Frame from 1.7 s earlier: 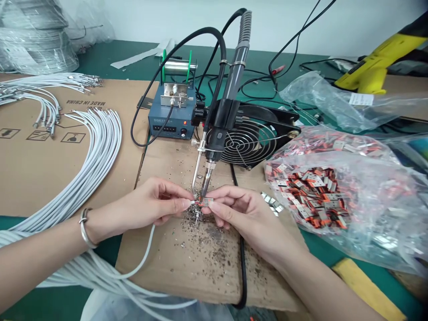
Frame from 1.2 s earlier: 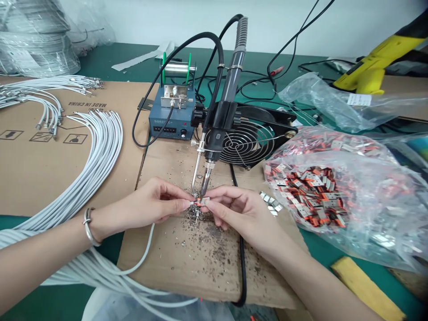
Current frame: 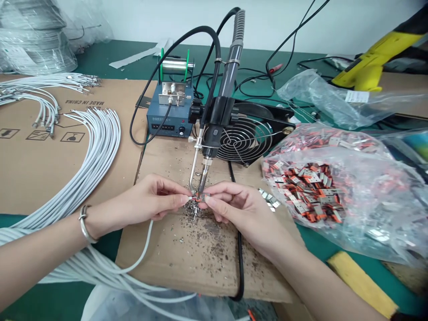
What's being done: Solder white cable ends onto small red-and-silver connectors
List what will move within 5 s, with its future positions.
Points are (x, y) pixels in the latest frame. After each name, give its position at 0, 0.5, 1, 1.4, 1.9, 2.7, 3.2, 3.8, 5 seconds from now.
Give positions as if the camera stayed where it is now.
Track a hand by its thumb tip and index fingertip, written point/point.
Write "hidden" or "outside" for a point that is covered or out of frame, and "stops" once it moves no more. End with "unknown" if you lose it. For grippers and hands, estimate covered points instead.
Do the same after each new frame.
left hand: (194, 199)/(197, 202) (192, 202)/(198, 203) (195, 202)/(199, 208) (195, 202)/(199, 208) (193, 201)/(197, 206) (195, 201)/(196, 209) (195, 200)/(197, 209) (194, 201)/(195, 209) (194, 201)/(194, 212)

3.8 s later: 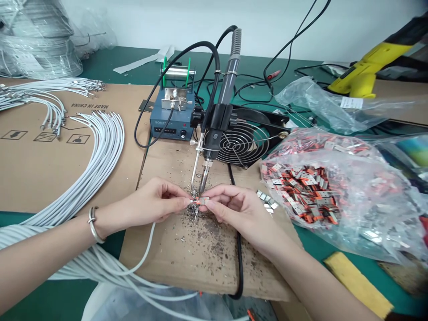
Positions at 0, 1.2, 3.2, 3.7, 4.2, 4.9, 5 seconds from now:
white cable: (147, 251) (147, 253) (170, 308) hidden hidden hidden hidden
red-and-silver connector: (203, 201) (204, 203) outside outside outside outside hidden
white cable: hidden hidden hidden (63, 177) hidden outside outside
left hand: (195, 200)/(197, 209) (196, 201)/(195, 212) (103, 193)/(91, 191) (69, 174)/(69, 182) unknown

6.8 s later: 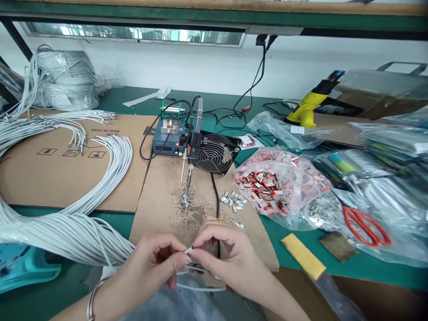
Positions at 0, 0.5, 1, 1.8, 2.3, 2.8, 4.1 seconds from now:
white cable: (179, 284) (186, 285) (184, 285) (182, 281) (180, 275) (141, 261) (150, 233)
left hand: (191, 254)/(188, 267) (198, 252)/(190, 267) (198, 254)/(189, 268) (195, 254)/(184, 267) (188, 240)/(180, 252) (171, 223)/(170, 223) (183, 194)/(187, 199)
right hand: (192, 250)/(195, 256) (193, 245)/(200, 260) (197, 253)/(196, 246) (191, 248)/(192, 249) (205, 233)/(204, 222) (261, 187)/(258, 190) (190, 192)/(192, 192)

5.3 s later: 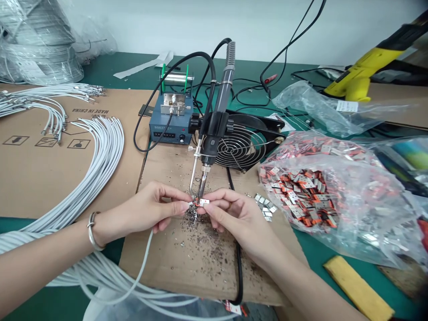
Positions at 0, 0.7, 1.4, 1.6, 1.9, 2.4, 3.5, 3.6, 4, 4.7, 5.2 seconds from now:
left hand: (190, 204)/(195, 204) (189, 205)/(196, 204) (194, 206)/(195, 212) (193, 206)/(196, 212) (193, 207)/(196, 212) (192, 206)/(192, 213) (194, 206)/(193, 214) (194, 207)/(193, 214) stops

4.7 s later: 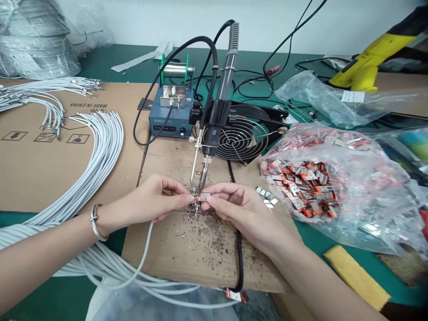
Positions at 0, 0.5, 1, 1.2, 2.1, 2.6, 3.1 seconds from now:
white cable: (142, 260) (142, 261) (140, 269) (140, 270) (143, 263) stops
red-and-silver connector: (204, 197) (202, 199) (204, 210) (203, 216) (203, 201) stops
left hand: (196, 198)/(193, 208) (195, 200)/(192, 209) (196, 211)/(194, 218) (196, 211)/(194, 222) (196, 200)/(195, 212) (194, 200)/(189, 213) (194, 200)/(190, 212)
right hand: (204, 198)/(200, 193) (202, 200)/(200, 195) (210, 204)/(203, 206) (209, 215)/(194, 210) (203, 204)/(200, 199) stops

